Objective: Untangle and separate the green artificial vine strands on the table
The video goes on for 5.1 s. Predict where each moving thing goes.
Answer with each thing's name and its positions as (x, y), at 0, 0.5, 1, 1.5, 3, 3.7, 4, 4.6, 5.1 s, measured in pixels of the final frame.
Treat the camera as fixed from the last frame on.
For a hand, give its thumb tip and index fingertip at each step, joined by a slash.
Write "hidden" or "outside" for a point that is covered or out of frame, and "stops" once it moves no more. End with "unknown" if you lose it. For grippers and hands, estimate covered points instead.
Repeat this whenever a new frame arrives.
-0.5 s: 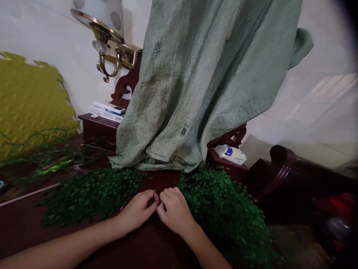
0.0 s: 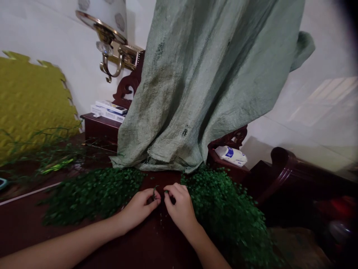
green artificial vine strand: (160, 195) (160, 195) (164, 204) (171, 219) (176, 204) (167, 198) (166, 201) (167, 204) (173, 200)
left hand: (160, 201)/(160, 203) (158, 205)/(160, 206) (158, 220)/(161, 223) (164, 249)/(169, 247) (158, 195)/(161, 190) (164, 217)/(169, 209) (163, 216)/(166, 215) (163, 213)/(162, 227) (155, 189)/(169, 201)
right hand: (168, 193)/(163, 192) (168, 196)/(163, 196) (170, 187)/(165, 196) (175, 184)/(167, 191) (171, 185)/(170, 198) (166, 198)/(159, 201) (163, 201)/(160, 203) (162, 204)/(159, 205) (185, 179)/(175, 184)

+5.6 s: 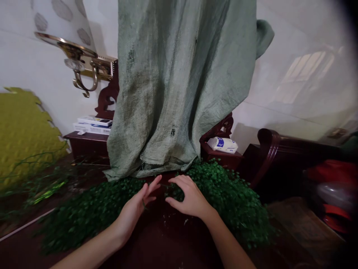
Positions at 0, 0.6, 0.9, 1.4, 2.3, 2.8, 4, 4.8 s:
green artificial vine strand: (169, 194) (167, 195) (167, 196) (168, 197) (173, 198) (173, 213) (188, 181) (160, 188)
left hand: (147, 183)/(160, 178) (145, 185)/(156, 184) (146, 183)/(139, 200) (146, 184)/(127, 208) (158, 223)/(171, 250) unknown
right hand: (167, 200)/(167, 185) (170, 204)/(169, 188) (172, 201)/(168, 189) (174, 200)/(168, 185) (172, 201)/(171, 188) (175, 223)/(167, 209) (194, 177)/(198, 180) (171, 204)/(155, 201)

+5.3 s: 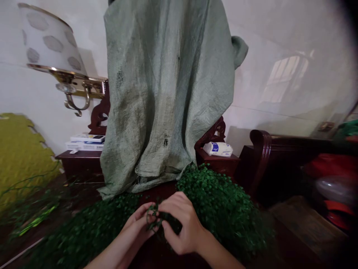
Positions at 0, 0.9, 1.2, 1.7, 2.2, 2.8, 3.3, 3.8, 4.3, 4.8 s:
green artificial vine strand: (158, 218) (162, 219) (164, 214) (167, 208) (162, 210) (165, 212) (181, 191) (164, 211) (163, 228) (166, 240)
left hand: (157, 215)/(154, 205) (147, 230)/(149, 223) (144, 229)/(147, 226) (149, 214)/(151, 210) (159, 220)/(146, 195) (154, 216)/(156, 203) (156, 241)/(170, 221) (152, 243)/(168, 227) (153, 241)/(172, 221) (165, 230)/(168, 210)
right hand: (166, 228)/(156, 216) (168, 222)/(175, 207) (173, 215)/(173, 201) (170, 218)/(173, 199) (166, 215)/(165, 191) (173, 218)/(164, 205) (183, 183)/(175, 190) (168, 211)/(167, 216) (158, 232)/(158, 232) (160, 251)/(159, 248)

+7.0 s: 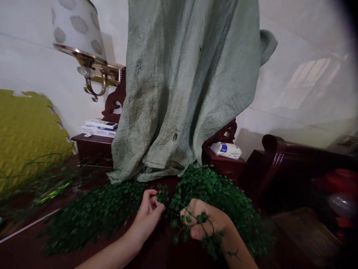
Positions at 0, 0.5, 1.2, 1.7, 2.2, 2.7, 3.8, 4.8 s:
green artificial vine strand: (196, 228) (186, 223) (184, 224) (188, 227) hidden hidden hidden hidden
pile of green artificial vines: (223, 202) (223, 202) (223, 202) (223, 202) (223, 202) (219, 217) (226, 205) (223, 190)
left hand: (164, 205)/(155, 195) (163, 203)/(156, 191) (165, 200)/(157, 190) (175, 264)/(180, 215) (161, 258)/(186, 230) (189, 263)/(190, 240) (211, 201)/(202, 187) (213, 206)/(202, 191)
right hand: (192, 236)/(199, 231) (194, 239)/(181, 211) (187, 201)/(186, 202) (196, 198)/(189, 198) (212, 217)/(201, 208) (201, 181)/(197, 178) (211, 155)/(199, 154) (225, 107)/(219, 101)

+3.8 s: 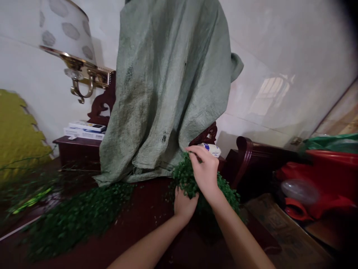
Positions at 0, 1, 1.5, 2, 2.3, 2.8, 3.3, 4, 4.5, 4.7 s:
green artificial vine strand: hidden hidden (171, 198) (163, 195) (161, 196) (158, 194) (139, 216) (151, 226) (147, 236) (145, 234)
pile of green artificial vines: (204, 191) (203, 181) (207, 193) (209, 195) (206, 194) (206, 190) (211, 190) stops
left hand: (196, 195)/(188, 183) (197, 199)/(188, 187) (185, 202)/(183, 194) (176, 196)/(172, 191) (174, 196)/(171, 195) (158, 193)/(155, 192) (132, 200)/(128, 198) (144, 208)/(151, 200) (141, 220)/(154, 197) (139, 216)/(152, 199)
right hand: (193, 153)/(184, 153) (204, 115)/(199, 110) (186, 163)/(181, 161) (186, 207)/(181, 191) (191, 196)/(186, 180) (200, 189)/(194, 176) (198, 188)/(193, 178) (179, 214)/(178, 215) (180, 214)/(176, 211) (180, 208)/(175, 205)

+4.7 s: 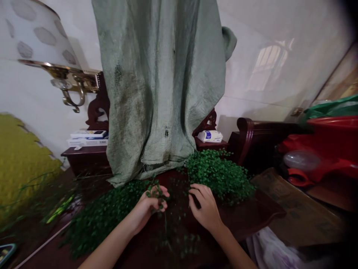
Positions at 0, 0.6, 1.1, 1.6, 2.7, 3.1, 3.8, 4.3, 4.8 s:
green artificial vine strand: (166, 220) (156, 196) (160, 194) (156, 195) (155, 195) (155, 193) (157, 201) (157, 201) (157, 196)
left hand: (158, 207)/(166, 191) (163, 186)/(164, 197) (163, 193)/(162, 200) (165, 191)/(164, 193) (165, 189)/(160, 202) (165, 188)/(160, 203) (167, 196)/(164, 206) (167, 196)/(164, 205) (166, 190)/(163, 202)
right hand: (192, 194)/(188, 192) (170, 177)/(163, 182) (164, 194)/(163, 196) (162, 208)/(168, 209) (161, 195)/(161, 205) (163, 196)/(160, 206) (164, 202)/(167, 211) (164, 201)/(172, 205) (164, 192)/(163, 196)

